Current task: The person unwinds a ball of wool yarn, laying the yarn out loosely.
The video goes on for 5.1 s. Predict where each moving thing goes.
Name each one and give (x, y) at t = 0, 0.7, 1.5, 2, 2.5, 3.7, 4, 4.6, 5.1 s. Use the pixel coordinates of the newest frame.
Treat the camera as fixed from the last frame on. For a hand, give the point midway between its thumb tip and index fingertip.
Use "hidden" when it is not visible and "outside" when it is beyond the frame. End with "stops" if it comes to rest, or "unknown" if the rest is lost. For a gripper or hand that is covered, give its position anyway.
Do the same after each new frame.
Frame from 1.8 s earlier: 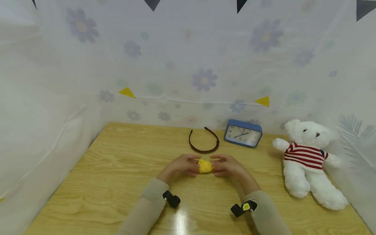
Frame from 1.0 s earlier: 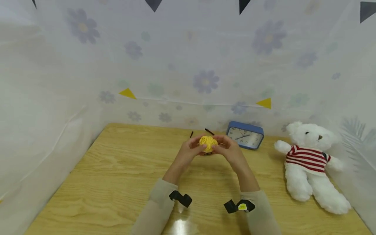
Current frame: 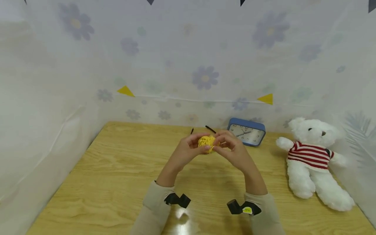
yellow ball of yarn: (207, 144) (201, 142) (197, 140) (192, 143) (190, 145) (198, 149) (196, 148) (191, 149) (189, 149)
left hand: (211, 141) (202, 139) (198, 136) (196, 138) (200, 141) (209, 146) (207, 145) (200, 148) (199, 148)
right hand: (216, 147) (234, 139) (268, 135) (271, 140) (277, 145) (211, 151) (219, 148) (267, 132) (289, 136)

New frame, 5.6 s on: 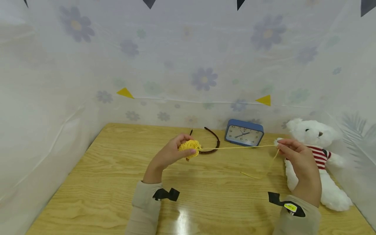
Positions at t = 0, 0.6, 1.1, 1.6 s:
yellow ball of yarn: (190, 148) (198, 149) (200, 148) (201, 149)
left hand: (197, 146) (206, 148) stops
right hand: (280, 143) (253, 152) (209, 160) (229, 146)

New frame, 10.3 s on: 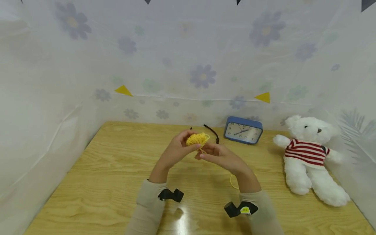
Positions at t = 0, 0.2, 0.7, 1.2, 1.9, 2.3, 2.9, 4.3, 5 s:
yellow ball of yarn: (197, 140) (197, 139) (196, 140) (191, 137) (188, 137) (193, 141) (204, 148) (190, 141) (193, 140)
left hand: (201, 140) (201, 138) (200, 139) (194, 136) (192, 136) (197, 140) (208, 147) (197, 140) (199, 140)
right hand: (201, 152) (209, 153) (255, 133) (286, 130) (280, 139) (255, 149) (217, 146) (288, 136) (256, 147)

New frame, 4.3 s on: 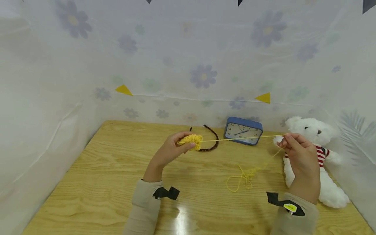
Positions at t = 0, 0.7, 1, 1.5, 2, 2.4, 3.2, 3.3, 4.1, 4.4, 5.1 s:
yellow ball of yarn: (190, 142) (193, 140) (199, 144) (199, 144) (203, 147) (200, 143) (188, 133) (185, 132) (179, 130) (185, 133) (197, 138)
left hand: (197, 140) (199, 140) (204, 143) (205, 143) (207, 149) (202, 144) (191, 130) (189, 129) (182, 127) (188, 129) (200, 135)
right hand: (288, 137) (256, 148) (233, 147) (213, 154) (236, 142) (247, 140) (279, 132) (290, 132) (307, 136) (269, 137) (213, 148)

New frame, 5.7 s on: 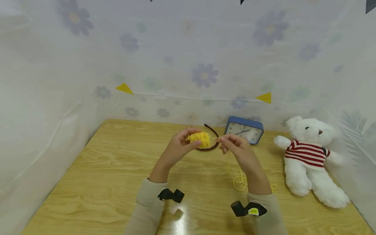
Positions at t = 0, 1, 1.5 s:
yellow ball of yarn: (200, 140) (197, 133) (198, 147)
right hand: (221, 141) (270, 133) (285, 131)

